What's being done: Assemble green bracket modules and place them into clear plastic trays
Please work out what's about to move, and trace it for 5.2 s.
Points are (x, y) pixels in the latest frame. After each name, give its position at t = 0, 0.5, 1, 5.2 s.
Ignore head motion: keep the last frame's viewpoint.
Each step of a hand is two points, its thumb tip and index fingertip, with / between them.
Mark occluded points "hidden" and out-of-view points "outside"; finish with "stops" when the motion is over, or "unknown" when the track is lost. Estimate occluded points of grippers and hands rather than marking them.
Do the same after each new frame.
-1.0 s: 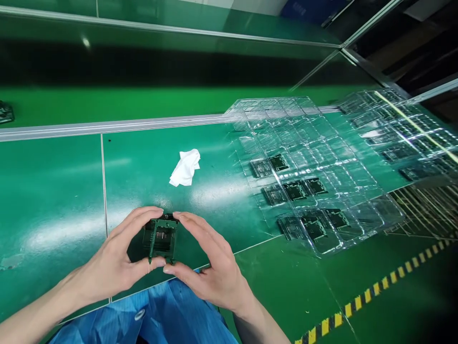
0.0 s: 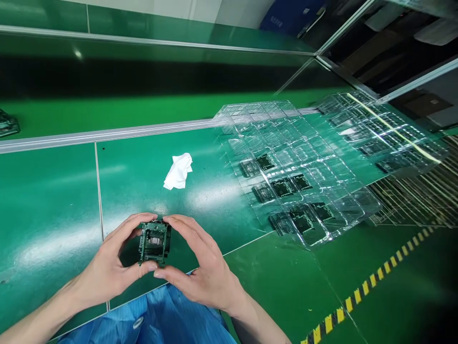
green bracket module: (155, 243) (152, 247) (155, 255) hidden
green bracket module: (7, 123) (7, 123) (7, 123) outside
left hand: (153, 252)/(152, 216) (147, 257)/(149, 221) (130, 305)/(142, 217) unknown
right hand: (156, 270)/(165, 219) (155, 268)/(162, 228) (170, 274)/(167, 283) outside

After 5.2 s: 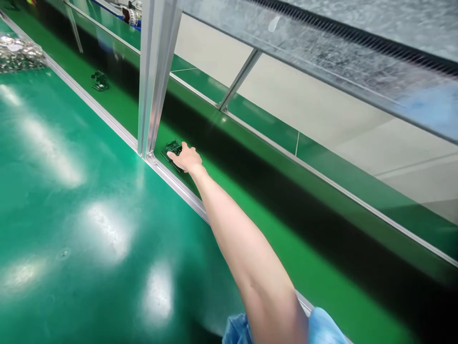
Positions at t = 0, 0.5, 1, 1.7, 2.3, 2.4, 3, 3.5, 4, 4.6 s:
green bracket module: (174, 154) (203, 185) outside outside outside outside hidden hidden hidden outside
right hand: (167, 152)/(181, 145) (202, 193)/(213, 178) outside outside outside outside unknown

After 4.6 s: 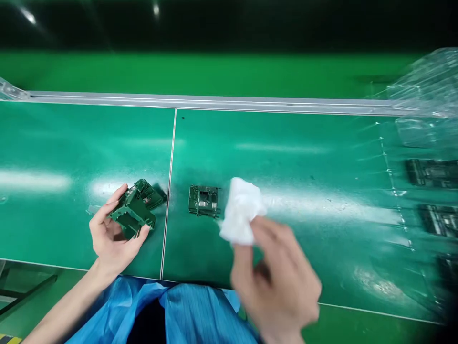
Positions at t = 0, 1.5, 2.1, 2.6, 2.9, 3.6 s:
green bracket module: (137, 209) (149, 212) (147, 219) (149, 218) (151, 220) (147, 210)
green bracket module: (204, 201) (204, 201) (204, 201) (203, 210) (193, 222) (196, 233)
white wiping cloth: (242, 210) (337, 214) (298, 200) (283, 200) stops
left hand: (150, 220)/(119, 201) (159, 225)/(131, 194) (153, 224)/(139, 194) (152, 224)/(141, 197) (151, 226)/(142, 199) (168, 256)/(150, 209)
right hand: (235, 231)/(223, 220) (313, 223)/(321, 215) (286, 213)/(290, 204) (197, 222)/(205, 188) (187, 229)/(189, 199) (182, 251)/(201, 209)

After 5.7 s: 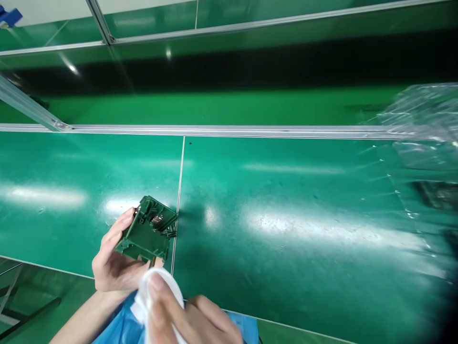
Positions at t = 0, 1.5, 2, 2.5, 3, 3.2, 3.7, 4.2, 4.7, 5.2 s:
green bracket module: (159, 220) (159, 220) (161, 227) (165, 244) (160, 253) (159, 253) (171, 256) (170, 271) (172, 260) (176, 229)
green bracket module: (148, 232) (187, 268) (200, 221) (188, 240) (179, 258) (180, 259) (198, 258) (201, 277) (202, 266) (253, 254)
left hand: (152, 251)/(119, 233) (177, 286)/(178, 235) (160, 247)/(150, 205) (163, 261)/(162, 223) (161, 271)/(163, 228) (161, 272)/(163, 229) (164, 279)/(164, 227) (165, 296)/(164, 237) (163, 270)/(169, 233) (156, 243)/(178, 276)

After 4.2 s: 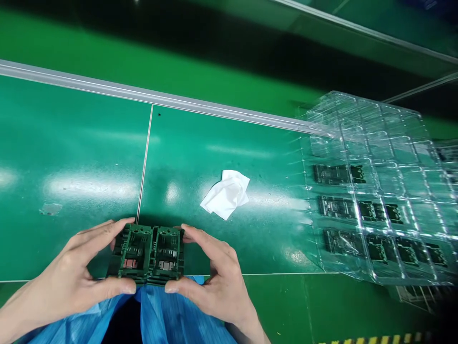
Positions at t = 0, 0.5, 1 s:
green bracket module: (133, 252) (136, 241) (142, 209)
green bracket module: (167, 254) (170, 243) (217, 223)
left hand: (127, 273)/(127, 217) (126, 250)/(133, 213) (116, 227)/(142, 262)
right hand: (163, 287)/(183, 222) (172, 259)/(184, 218) (214, 251)/(209, 267)

